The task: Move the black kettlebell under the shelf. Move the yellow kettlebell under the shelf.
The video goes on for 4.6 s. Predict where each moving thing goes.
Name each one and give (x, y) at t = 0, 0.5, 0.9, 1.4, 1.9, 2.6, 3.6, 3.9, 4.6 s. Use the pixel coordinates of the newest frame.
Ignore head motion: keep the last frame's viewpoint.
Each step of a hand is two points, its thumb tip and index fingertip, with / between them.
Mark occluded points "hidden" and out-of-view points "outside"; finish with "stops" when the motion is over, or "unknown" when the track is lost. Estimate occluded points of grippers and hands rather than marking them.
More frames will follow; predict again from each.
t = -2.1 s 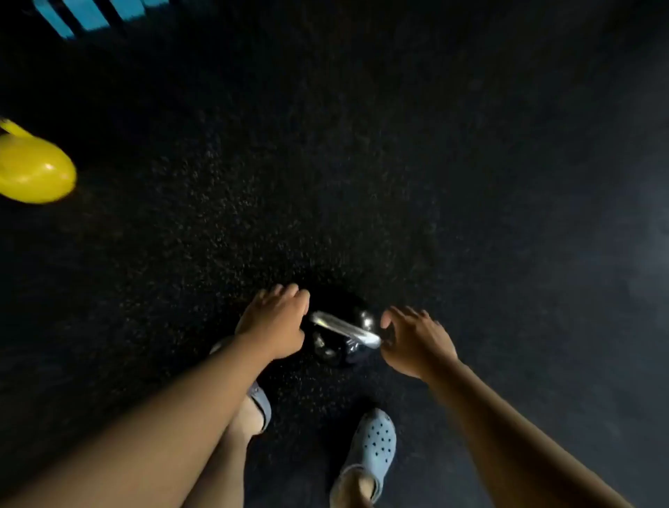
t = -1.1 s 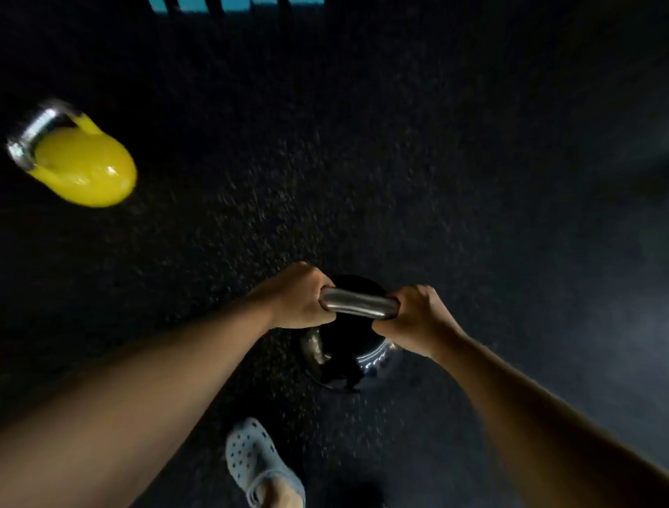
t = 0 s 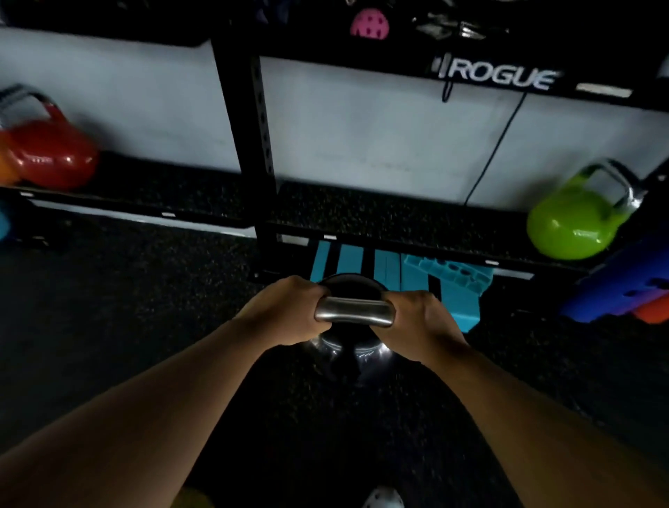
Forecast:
black kettlebell: (350, 330) (345, 212) (339, 191) (340, 192) (333, 182) hidden hidden hidden (328, 182)
yellow kettlebell: (191, 500) (191, 500) (191, 500) (191, 500) (191, 500) (191, 500) outside (160, 504) (129, 237)
left hand: (328, 308)/(324, 307) (329, 195)/(328, 187) (326, 166)/(326, 160) (329, 156)/(328, 153) (309, 173)/(304, 146) (89, 482)/(107, 453) outside outside/(105, 503) (96, 217)/(83, 216)
right hand: (373, 308)/(379, 309) (359, 191)/(359, 186) (354, 164)/(355, 161) (358, 157)/(360, 152) (344, 152)/(340, 136) (165, 391)/(163, 398) outside (145, 478)/(151, 469) (132, 214)/(141, 212)

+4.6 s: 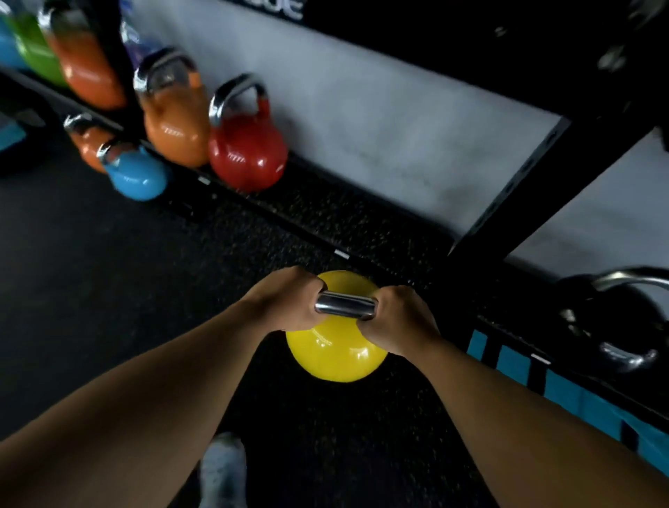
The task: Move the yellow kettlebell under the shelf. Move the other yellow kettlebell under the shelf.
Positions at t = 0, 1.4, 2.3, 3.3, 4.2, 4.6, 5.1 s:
yellow kettlebell: (338, 327) (396, 214) stops
yellow kettlebell: outside outside outside outside outside outside (147, 371)
left hand: (321, 305)/(309, 303) (399, 167)/(400, 167) (175, 251)/(186, 244) outside outside outside (76, 361)/(68, 358)
right hand: (365, 316)/(374, 313) (436, 187)/(445, 172) (232, 208)/(231, 213) outside outside outside (116, 353)/(129, 342)

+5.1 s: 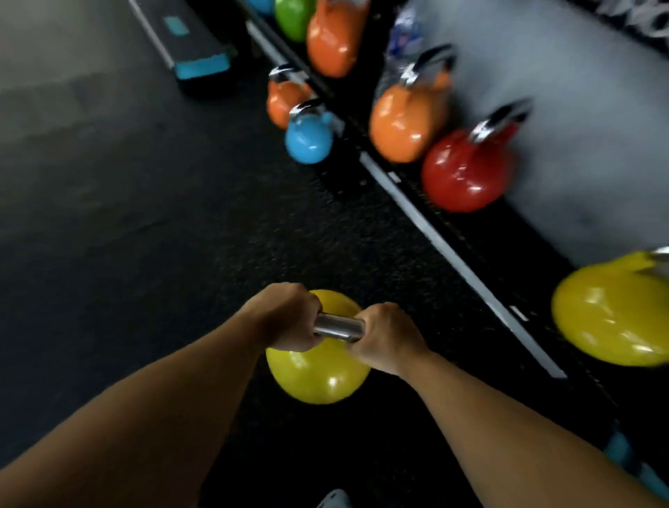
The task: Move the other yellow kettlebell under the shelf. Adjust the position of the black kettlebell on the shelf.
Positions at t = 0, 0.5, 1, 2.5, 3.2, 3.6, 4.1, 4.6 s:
yellow kettlebell: (320, 348) (478, 272) (518, 240) (521, 239) (510, 245) stops
left hand: (317, 334)/(306, 325) (501, 239)/(488, 228) (545, 199)/(541, 195) (582, 207)/(616, 185) outside outside outside outside
right hand: (351, 344)/(355, 334) (535, 262)/(543, 259) (579, 222)/(581, 218) (636, 245)/(658, 226) outside outside outside outside

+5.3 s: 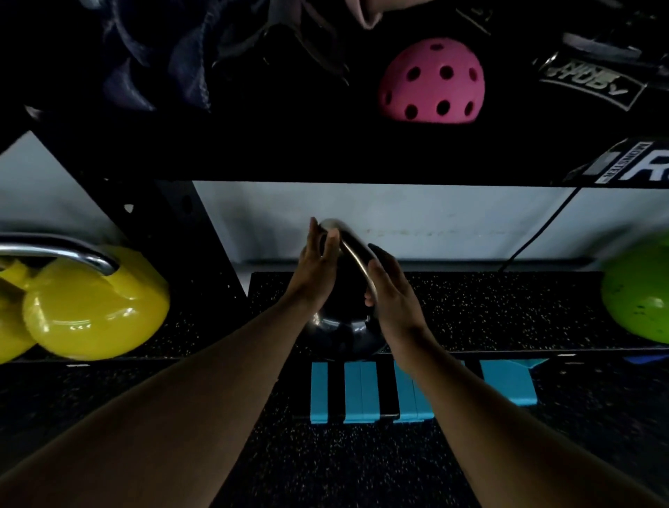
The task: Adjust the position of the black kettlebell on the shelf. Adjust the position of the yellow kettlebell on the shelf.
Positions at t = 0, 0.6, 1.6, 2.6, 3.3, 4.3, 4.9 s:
black kettlebell: (344, 301) (328, 294) (326, 295) (336, 297) stops
left hand: (332, 230)/(313, 213) (316, 221)/(315, 209) (314, 221)/(319, 212) (285, 284)/(287, 287) outside/(12, 273) (8, 236)/(14, 225) (54, 219)/(70, 208)
right hand: (377, 258)/(364, 249) (345, 262)/(341, 243) (341, 267)/(339, 244) (350, 304)/(352, 299) (34, 296)/(50, 289) (29, 263)/(72, 254) (32, 256)/(47, 243)

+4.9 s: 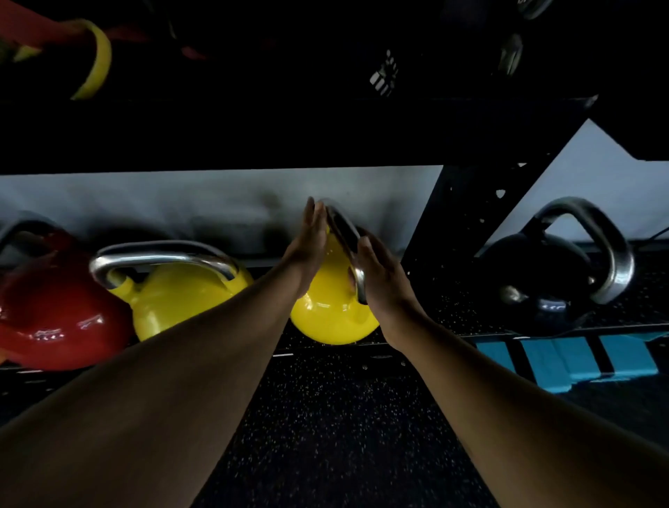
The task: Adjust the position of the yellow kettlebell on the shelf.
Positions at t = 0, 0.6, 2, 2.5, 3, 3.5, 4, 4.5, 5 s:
yellow kettlebell: (336, 288) (329, 284) (324, 286) (318, 283) stops
yellow kettlebell: (186, 299) (186, 299) (186, 299) (186, 299) (217, 303) (232, 308) (237, 305) (238, 306) (231, 297)
left hand: (320, 210)/(309, 199) (315, 203)/(319, 198) (312, 204)/(317, 200) (280, 227)/(283, 214) (120, 252)/(126, 242) (120, 257)/(117, 238) (144, 235)/(140, 226) (147, 225)/(150, 222) (155, 209)/(170, 200)
right hand: (360, 244)/(349, 233) (344, 237)/(338, 222) (332, 241)/(334, 221) (330, 230)/(336, 208) (181, 249)/(197, 233) (152, 259)/(187, 243) (158, 251)/(184, 267) (183, 255)/(171, 257) (152, 251)/(165, 232)

